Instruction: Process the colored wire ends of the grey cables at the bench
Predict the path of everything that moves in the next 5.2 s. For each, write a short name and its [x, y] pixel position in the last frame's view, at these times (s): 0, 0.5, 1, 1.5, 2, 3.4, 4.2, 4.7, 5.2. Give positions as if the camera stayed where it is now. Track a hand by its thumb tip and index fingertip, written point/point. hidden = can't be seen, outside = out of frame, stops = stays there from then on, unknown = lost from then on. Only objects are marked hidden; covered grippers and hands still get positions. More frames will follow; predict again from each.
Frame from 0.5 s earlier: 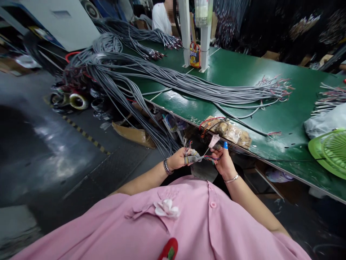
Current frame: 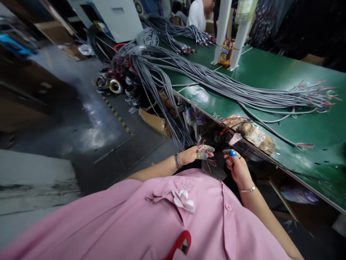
grey cables with colored wire ends: [204, 155] [211, 165] [212, 170] [218, 154] [218, 149] [214, 151] [218, 155] [209, 152] [212, 153]
left hand: [209, 157]/[213, 151] [216, 180]/[221, 171] [211, 174]/[212, 176] [216, 159]/[217, 157] [218, 151]/[216, 151] [212, 155]/[212, 151] [216, 158]/[217, 154] [211, 150]/[210, 149] [209, 154]/[210, 152]
right hand: [231, 152]/[226, 154] [213, 166]/[213, 162] [220, 161]/[221, 165] [241, 147]/[234, 152] [223, 155]/[224, 151] [237, 166]/[236, 158] [221, 161]/[219, 160] [211, 167]/[209, 169] [225, 161]/[224, 169]

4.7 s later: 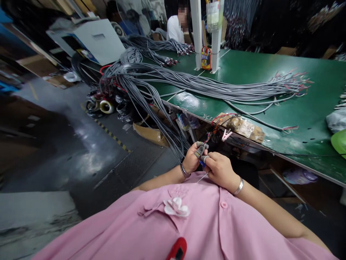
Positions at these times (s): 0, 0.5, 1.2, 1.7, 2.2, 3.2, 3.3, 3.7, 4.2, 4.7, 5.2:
grey cables with colored wire ends: [203, 150] [207, 150] [211, 155] [211, 156] [211, 157] [214, 163] [214, 162] [215, 162] [214, 156] [210, 153] [212, 153]
left hand: [205, 148]/[204, 148] [204, 152]/[205, 150] [208, 157]/[209, 156] [208, 160]/[208, 158] [207, 160]/[208, 158] [215, 164]/[217, 163] [216, 162]/[219, 162] [218, 160]/[217, 161] [215, 156]/[212, 156] [213, 149]/[209, 151] [210, 150]/[209, 149]
right hand: [208, 164]/[206, 166] [220, 155]/[221, 164] [226, 157]/[229, 159] [223, 157]/[230, 161] [223, 157]/[229, 162] [223, 153]/[223, 155] [221, 154]/[222, 156] [222, 155]/[223, 157] [219, 159]/[222, 163] [217, 160]/[217, 155] [221, 157]/[217, 152]

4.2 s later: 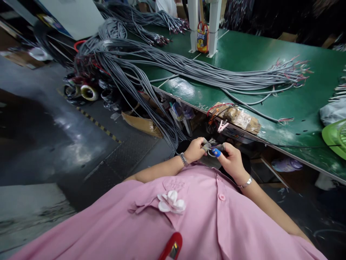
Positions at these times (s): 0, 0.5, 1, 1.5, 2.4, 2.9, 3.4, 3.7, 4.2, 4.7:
grey cables with colored wire ends: [209, 148] [205, 145] [207, 145] [207, 144] [205, 141] [202, 140] [201, 140] [205, 143] [201, 141] [205, 146]
left hand: [210, 147]/[207, 148] [208, 141]/[204, 143] [206, 142]/[204, 141] [207, 144]/[207, 141] [205, 141]/[205, 139] [201, 138]/[199, 137] [200, 138]/[198, 136] [206, 143]/[204, 140] [197, 134]/[199, 133] [203, 152]/[205, 152]
right hand: [215, 152]/[217, 156] [213, 153]/[213, 147] [216, 149]/[213, 144] [213, 148]/[212, 140] [211, 147]/[211, 141] [212, 156]/[205, 154] [217, 153]/[216, 149] [206, 149]/[211, 154] [209, 156]/[210, 162] [213, 151]/[211, 154]

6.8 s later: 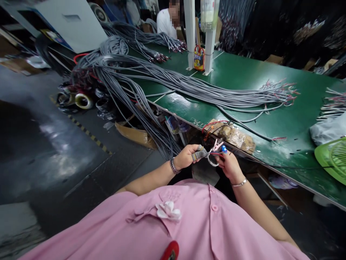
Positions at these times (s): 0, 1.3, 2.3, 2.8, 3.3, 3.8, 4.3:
grey cables with colored wire ends: [207, 154] [210, 156] [202, 165] [207, 157] [207, 159] [209, 160] [200, 170]
left hand: [205, 154]/[205, 158] [210, 156]/[207, 159] [201, 167]/[200, 168] [207, 157]/[205, 159] [207, 159]/[205, 161] [210, 160]/[207, 162] [198, 171]/[198, 171]
right hand: [223, 148]/[217, 155] [225, 139]/[217, 147] [223, 143]/[218, 148] [221, 142]/[216, 148] [224, 141]/[216, 149] [224, 141]/[216, 148] [227, 157]/[215, 158]

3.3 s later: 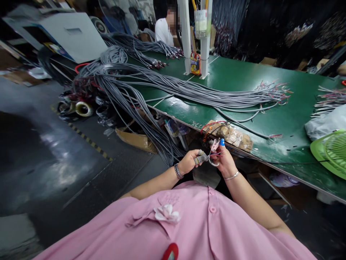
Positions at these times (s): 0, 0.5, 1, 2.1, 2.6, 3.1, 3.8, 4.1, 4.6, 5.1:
grey cables with colored wire ends: [207, 158] [208, 159] [200, 169] [193, 182] [192, 167] [199, 173] [201, 163] [206, 154] [206, 152] [205, 150]
left hand: [206, 158]/[205, 161] [209, 159]/[206, 161] [197, 170]/[198, 171] [192, 182]/[192, 188] [189, 170]/[193, 172] [198, 177]/[199, 178] [196, 166]/[198, 164] [203, 156]/[205, 155] [204, 152]/[206, 152] [204, 150]/[206, 149]
right hand: [222, 139]/[215, 148] [221, 140]/[214, 148] [225, 155]/[214, 157] [203, 187]/[203, 189] [221, 176]/[217, 174] [206, 177]/[203, 176] [228, 156]/[223, 160] [220, 145]/[218, 153] [218, 142]/[220, 150] [220, 141]/[218, 149]

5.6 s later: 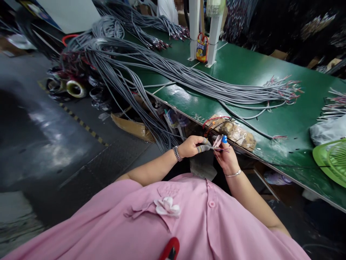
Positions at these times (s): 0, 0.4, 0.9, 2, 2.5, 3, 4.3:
grey cables with colored wire ends: [210, 148] [211, 149] [196, 161] [198, 162] [204, 158] [206, 149] [210, 149]
left hand: [210, 150]/[211, 148] [210, 151]/[210, 151] [193, 162]/[195, 163] [195, 167]/[195, 163] [201, 160]/[202, 161] [204, 150]/[204, 152] [207, 150]/[206, 152]
right hand: [223, 136]/[220, 145] [224, 138]/[220, 145] [226, 146]/[221, 153] [225, 151]/[219, 156] [225, 150]/[220, 157] [224, 141]/[217, 147] [224, 136]/[220, 144]

